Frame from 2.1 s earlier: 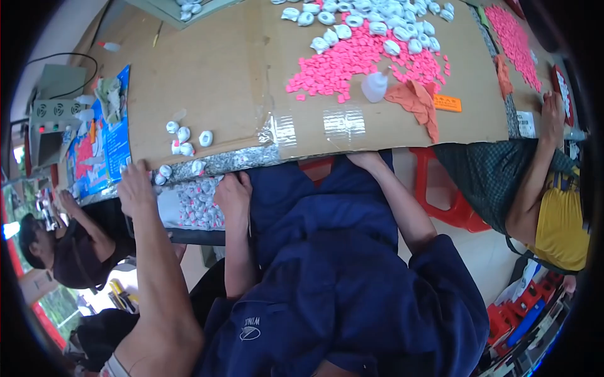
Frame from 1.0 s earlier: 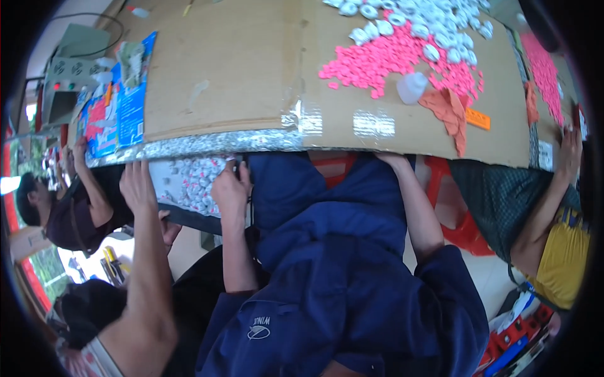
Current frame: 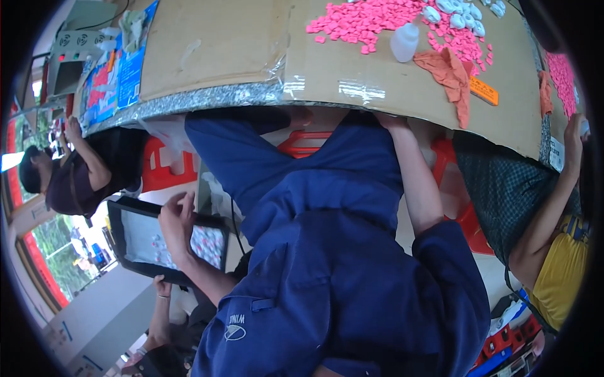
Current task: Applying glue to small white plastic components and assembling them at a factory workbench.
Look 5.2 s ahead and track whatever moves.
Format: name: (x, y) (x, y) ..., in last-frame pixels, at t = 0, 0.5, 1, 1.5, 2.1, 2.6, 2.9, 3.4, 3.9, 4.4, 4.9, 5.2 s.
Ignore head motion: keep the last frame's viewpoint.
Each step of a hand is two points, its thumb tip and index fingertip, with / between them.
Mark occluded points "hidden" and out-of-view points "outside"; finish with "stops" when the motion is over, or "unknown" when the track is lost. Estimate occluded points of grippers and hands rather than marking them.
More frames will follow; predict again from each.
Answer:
black tray of assembled parts: (165, 242) (190, 280) hidden hidden hidden hidden hidden hidden hidden hidden hidden hidden
left hand: (190, 190)/(183, 193) (220, 152)/(207, 145) (247, 165)/(235, 151) (253, 168)/(242, 160) (257, 151)/(247, 138) (266, 126)/(254, 117) (262, 137)/(252, 117) (264, 168)/(251, 151) (275, 162)/(266, 147) (285, 163)/(276, 147) (287, 166)/(278, 151) (291, 164)/(282, 148)
right hand: (367, 100)/(372, 89) (379, 98)/(376, 95) (370, 106)/(367, 108) (359, 101)/(355, 102) (360, 104)/(357, 105) (383, 98)/(380, 93) (386, 99)/(382, 97) (378, 107)/(375, 107) stops

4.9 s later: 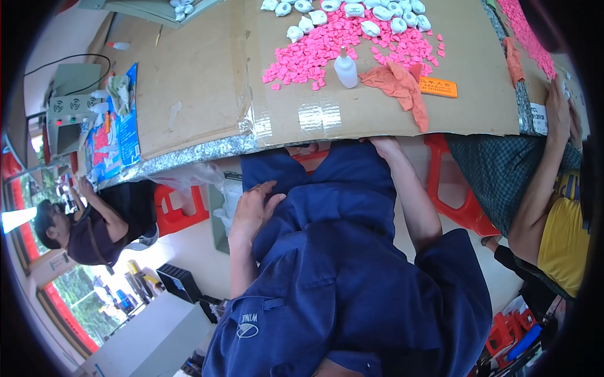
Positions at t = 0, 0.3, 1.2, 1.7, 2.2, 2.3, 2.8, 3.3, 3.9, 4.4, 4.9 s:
left hand: (282, 195)/(273, 183) (285, 193)/(276, 180) (288, 196)/(275, 181) (293, 192)/(283, 177) (290, 196)/(280, 182) (291, 197)/(280, 182) (294, 197)/(286, 184) (293, 204)/(287, 191) (296, 199)/(295, 184) stops
right hand: (359, 122)/(358, 118) (361, 122)/(359, 119) (358, 121)/(355, 123) (362, 124)/(360, 122) (360, 122)/(357, 124) (361, 123)/(358, 124) (366, 126)/(363, 124) (377, 145)/(373, 144) (374, 162)/(371, 162) (369, 157)/(366, 158) (361, 152)/(359, 152)

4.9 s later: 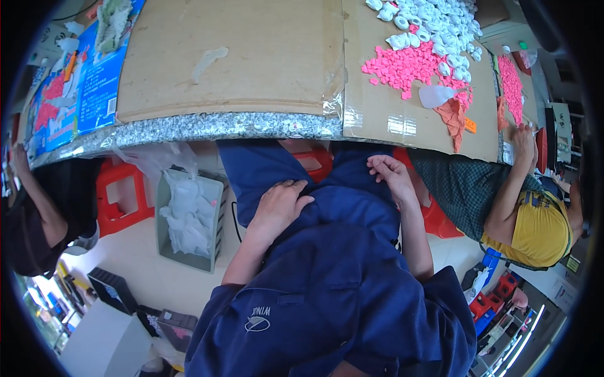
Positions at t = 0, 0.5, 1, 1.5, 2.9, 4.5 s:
translucent glue bottle: (435, 96) (435, 96) (435, 96) (435, 96) (435, 96) (435, 120)
small white plastic component: (395, 41) (395, 41) (395, 41) (395, 41) (395, 41) (369, 80)
left hand: (309, 198)/(302, 182) (334, 145)/(340, 141) (336, 96)/(340, 74) (339, 92)/(342, 74) (369, 87)/(366, 52) (362, 87)/(362, 70)
right hand: (375, 159)/(369, 159) (401, 171)/(396, 171) (378, 166)/(369, 161) (384, 146)/(381, 145) (427, 107)/(446, 96) (420, 127)/(422, 106)

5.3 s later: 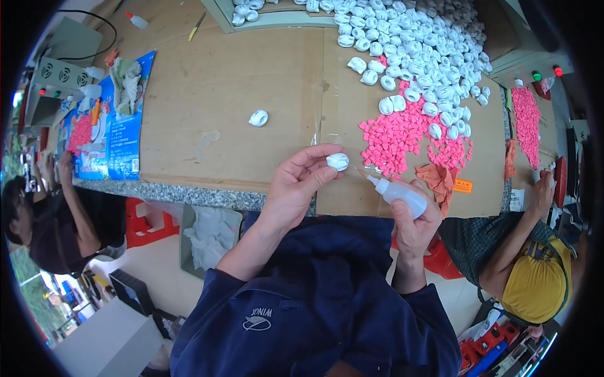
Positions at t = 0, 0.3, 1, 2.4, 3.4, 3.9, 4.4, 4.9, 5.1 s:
translucent glue bottle: (401, 198) (400, 198) (401, 198) (425, 169) (425, 169) (425, 169) (431, 183) (415, 219) (413, 219)
small white plastic component: (338, 162) (339, 162) (337, 163) (364, 199) (371, 210) (335, 154) (297, 102) stops
small white plastic component: (386, 106) (386, 106) (386, 106) (386, 106) (386, 106) (386, 106) (386, 117) (355, 183) (356, 184)
tiny pink plastic piece: hidden hidden hidden (392, 198) hidden hidden (304, 105) stops
left hand: (334, 170)/(339, 147) (334, 170)/(338, 147) (333, 170)/(338, 148) (358, 208)/(362, 187) (365, 216)/(372, 205) (331, 130)/(340, 113) (379, 125)/(388, 114) (353, 193)/(358, 172) (353, 192)/(359, 172)
right hand: (391, 202)/(395, 181) (389, 203)/(392, 181) (389, 204)/(394, 182) (396, 204)/(398, 197) (378, 210)/(383, 206) (419, 193)/(436, 186) (419, 188)/(439, 172) (395, 227)/(408, 203) (393, 226)/(405, 202)

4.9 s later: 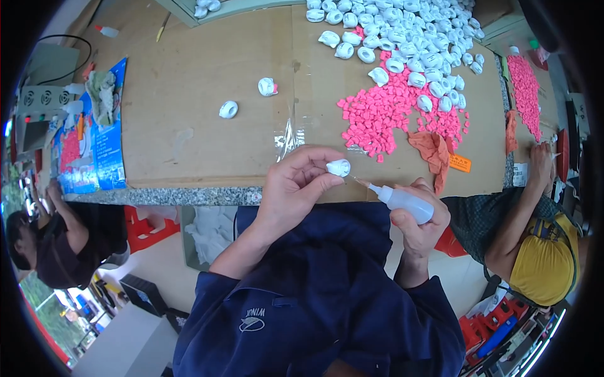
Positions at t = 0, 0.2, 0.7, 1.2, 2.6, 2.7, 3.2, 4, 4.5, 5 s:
translucent glue bottle: (408, 205) (405, 204) (407, 202) (419, 159) (416, 153) (416, 153) (416, 153) (431, 178) (400, 203) (401, 200)
small white plastic component: (339, 168) (340, 169) (339, 167) (336, 176) (356, 196) (356, 197) (339, 167) (316, 123) (301, 96) (301, 96)
small white plastic component: (344, 51) (344, 51) (344, 51) (344, 51) (344, 51) (344, 51) (344, 51) (345, 83) (333, 165) (333, 163)
left hand: (337, 179)/(341, 156) (337, 178)/(342, 156) (336, 177)/(340, 155) (336, 189)/(337, 163) (352, 208)/(359, 188) (352, 208)/(359, 187) (332, 173)/(337, 157) (341, 95)/(346, 77) (323, 170)/(329, 151) (322, 170)/(328, 150)
right hand: (387, 214)/(399, 186) (384, 212)/(396, 185) (387, 209)/(397, 184) (408, 166)/(425, 148) (365, 198)/(368, 190) (364, 198)/(367, 190) (368, 195)/(374, 186) (418, 181)/(434, 166) (378, 211)/(391, 182) (381, 208)/(391, 182)

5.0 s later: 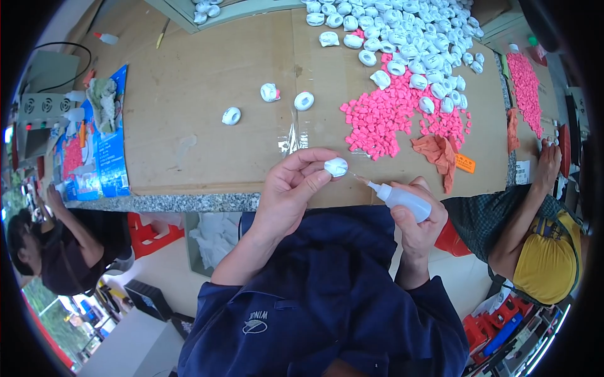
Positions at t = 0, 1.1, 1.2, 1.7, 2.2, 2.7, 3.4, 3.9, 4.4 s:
translucent glue bottle: (405, 203) (423, 165) (423, 165) (423, 165) (423, 165) (423, 165) (423, 165) (423, 165) (415, 195)
small white plastic component: (336, 167) (333, 172) (330, 172) (332, 180) (342, 181) (352, 194) (343, 184) (308, 143) (272, 104)
small white plastic component: (328, 39) (328, 39) (328, 39) (328, 39) (328, 39) (328, 39) (328, 39) (330, 41) (335, 164)
tiny pink plastic piece: hidden hidden hidden (372, 155) (355, 181) (359, 197) hidden hidden (281, 102)
left hand: (326, 174)/(331, 154) (322, 181)/(326, 159) (320, 182)/(324, 159) (326, 191)/(327, 169) (336, 194)/(336, 171) (341, 203)/(345, 187) (329, 187)/(336, 176) (327, 57)/(329, 42) (344, 175)/(338, 143)
right hand: (385, 211)/(395, 184) (423, 179)/(445, 171) (406, 186)/(420, 181) (378, 161)/(381, 151) (363, 188)/(364, 177) (363, 196)/(368, 187) (354, 192)/(358, 181) (417, 182)/(439, 172) (406, 202)/(415, 179)

